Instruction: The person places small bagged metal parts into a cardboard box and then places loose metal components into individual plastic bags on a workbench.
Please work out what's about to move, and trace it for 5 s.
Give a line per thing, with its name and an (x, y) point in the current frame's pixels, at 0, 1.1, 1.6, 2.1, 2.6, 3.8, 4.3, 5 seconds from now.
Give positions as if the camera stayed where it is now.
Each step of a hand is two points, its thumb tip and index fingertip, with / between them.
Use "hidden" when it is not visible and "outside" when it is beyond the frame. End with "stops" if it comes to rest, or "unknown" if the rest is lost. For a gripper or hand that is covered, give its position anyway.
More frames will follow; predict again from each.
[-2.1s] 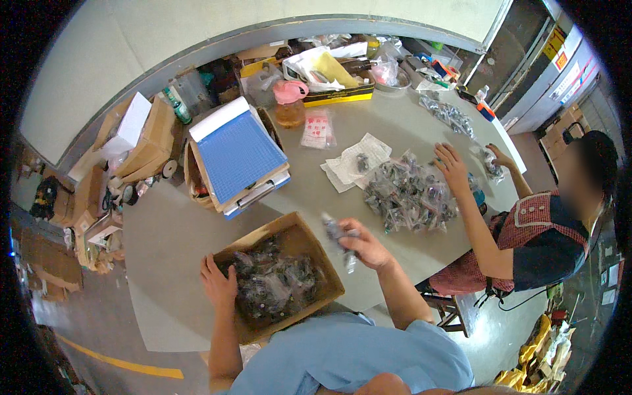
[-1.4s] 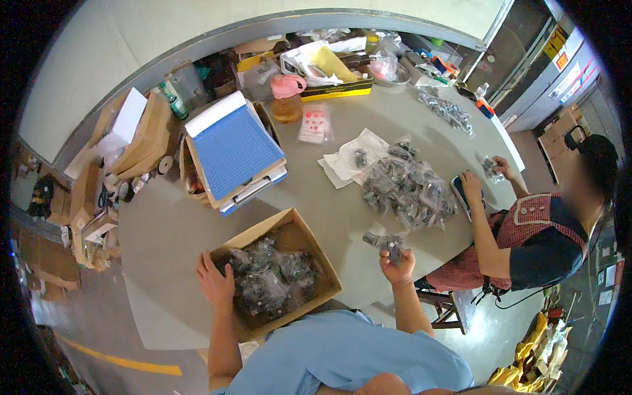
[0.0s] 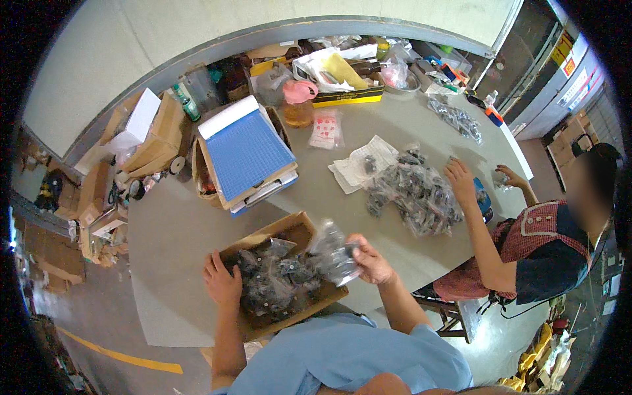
handful of bagged metal parts: hidden hidden (392, 200) (331, 253) hidden hidden hidden hidden
handful of bagged metal parts: hidden hidden hidden hidden (387, 179) (368, 235) hidden hidden
handful of bagged metal parts: hidden hidden hidden hidden hidden hidden (361, 232) (352, 215)
right hand: (358, 244)/(350, 236) (354, 219)/(350, 205) (389, 206)/(393, 198) (357, 264)/(350, 253) (379, 194)/(385, 177) (372, 242)/(377, 233) (355, 221)/(360, 208) (351, 215)/(351, 207)

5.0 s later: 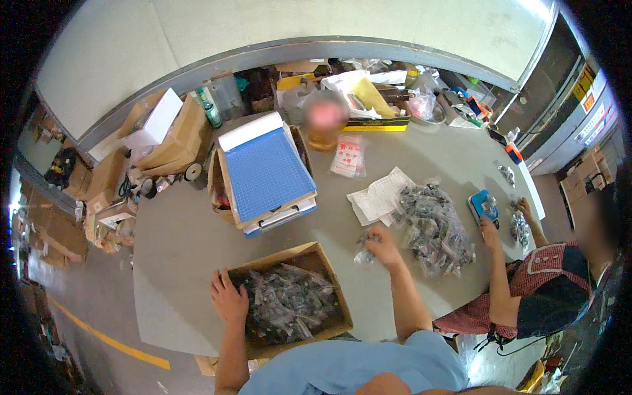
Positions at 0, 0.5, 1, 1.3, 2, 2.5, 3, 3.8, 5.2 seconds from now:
handful of bagged metal parts: hidden (410, 184) (380, 249) (390, 269) hidden hidden hidden hidden hidden
handful of bagged metal parts: hidden hidden hidden hidden hidden (413, 244) (384, 281) hidden hidden
right hand: (365, 247)/(366, 239) (397, 189)/(410, 177) (381, 245)/(385, 237) (410, 258)/(402, 252) (385, 276)/(393, 259) (406, 251)/(419, 239) (389, 281)/(379, 266) (418, 231)/(430, 220) (415, 275)/(427, 261)

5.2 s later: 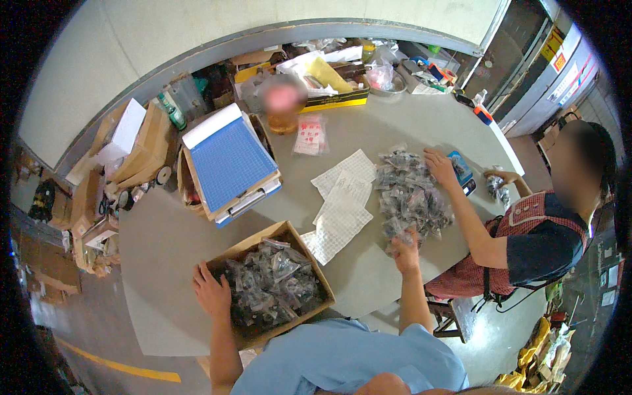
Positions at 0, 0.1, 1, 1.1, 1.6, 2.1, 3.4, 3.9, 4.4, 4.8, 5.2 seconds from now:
handful of bagged metal parts: hidden hidden hidden hidden hidden hidden (384, 238) (338, 263) hidden hidden hidden
small bag of metal parts: hidden hidden hidden hidden hidden hidden hidden (375, 240) (375, 240) (375, 255) hidden
right hand: (393, 242)/(404, 226) (387, 249)/(398, 230) (383, 263)/(390, 252) (376, 265)/(380, 256) (369, 228)/(384, 215) (388, 260)/(398, 247) (382, 250)/(388, 245) (359, 260)/(351, 250) (382, 233)/(395, 225) (372, 256)/(376, 248) (344, 228)/(348, 216)

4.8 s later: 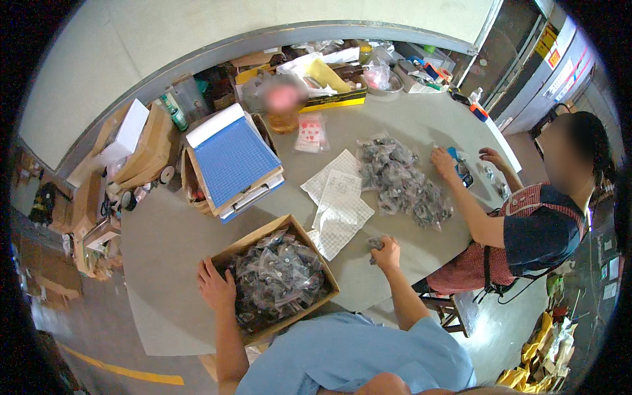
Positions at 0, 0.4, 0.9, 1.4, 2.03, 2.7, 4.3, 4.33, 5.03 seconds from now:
crumpled glossy sticker sheet: (327, 241) (327, 241) (327, 241) (309, 220) (290, 230) (306, 197) (241, 225) stops
handful of bagged metal parts: hidden hidden (392, 213) (329, 237) hidden hidden hidden hidden hidden
handful of bagged metal parts: hidden hidden hidden hidden (392, 197) (376, 222) hidden hidden hidden
left hand: (225, 272)/(207, 258) (218, 267)/(206, 259) (222, 267)/(207, 260) (224, 266)/(207, 259) (222, 266)/(208, 259) (314, 215)/(306, 194) (298, 290)/(285, 264) (297, 289)/(284, 264) (294, 296)/(280, 274)
right hand: (373, 250)/(377, 243) (345, 222)/(349, 211) (390, 222)/(394, 215) (347, 251)/(333, 238) (390, 206)/(389, 195) (389, 228)/(385, 221) (390, 231)/(394, 222) (386, 234)/(389, 225) (427, 200)/(441, 197)

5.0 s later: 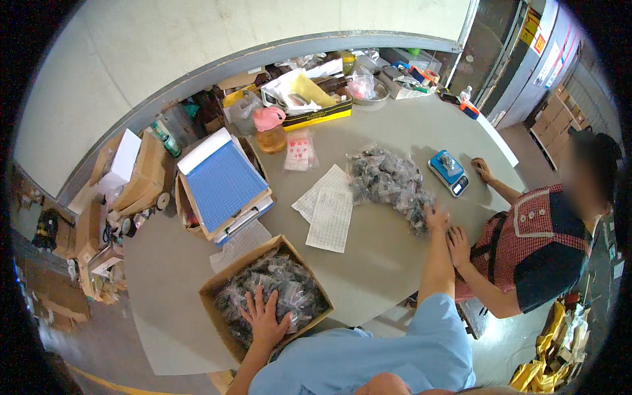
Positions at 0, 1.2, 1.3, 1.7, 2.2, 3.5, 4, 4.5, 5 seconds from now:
handful of bagged metal parts: (427, 217) (339, 263) (293, 284) hidden hidden hidden hidden hidden hidden
small bag of metal parts: hidden hidden (361, 241) (361, 241) (361, 241) (350, 257) hidden hidden hidden
handful of bagged metal parts: hidden hidden hidden hidden hidden hidden (398, 205) (372, 258) (280, 272)
left hand: (291, 314)/(276, 293) (285, 315)/(263, 295) (287, 320)/(265, 300) (289, 312)/(278, 298) (267, 317)/(253, 311) (280, 294)/(257, 274) (290, 295)/(274, 273) (290, 292)/(275, 272) (289, 302)/(272, 280)
right hand: (421, 208)/(436, 202) (369, 250)/(339, 250) (344, 263)/(320, 260) (356, 280)/(359, 261) (345, 280)/(351, 268) (349, 256)/(349, 247) (393, 205)/(407, 196) (373, 250)/(374, 246) (340, 233)/(348, 214)

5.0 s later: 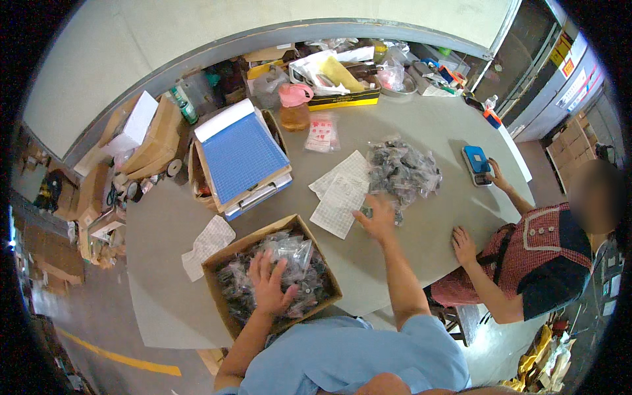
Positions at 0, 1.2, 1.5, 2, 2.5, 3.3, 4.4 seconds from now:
white gridded sticker sheet: (340, 204) (340, 204) (340, 204) (340, 204) (343, 238) (340, 246) (340, 246)
handful of bagged metal parts: hidden hidden hidden (386, 167) (378, 200) (303, 264) hidden
left hand: (296, 285)/(282, 260) (294, 280)/(283, 263) (290, 277)/(280, 260) (240, 281)/(230, 270) (308, 288)/(302, 269) (277, 297)/(259, 275) (302, 286)/(289, 264)
right hand: (355, 220)/(365, 202) (387, 213)/(393, 202) (365, 233)/(370, 220) (372, 177)/(381, 160) (371, 215)/(375, 209) (349, 249)/(345, 232) (391, 206)/(396, 188)

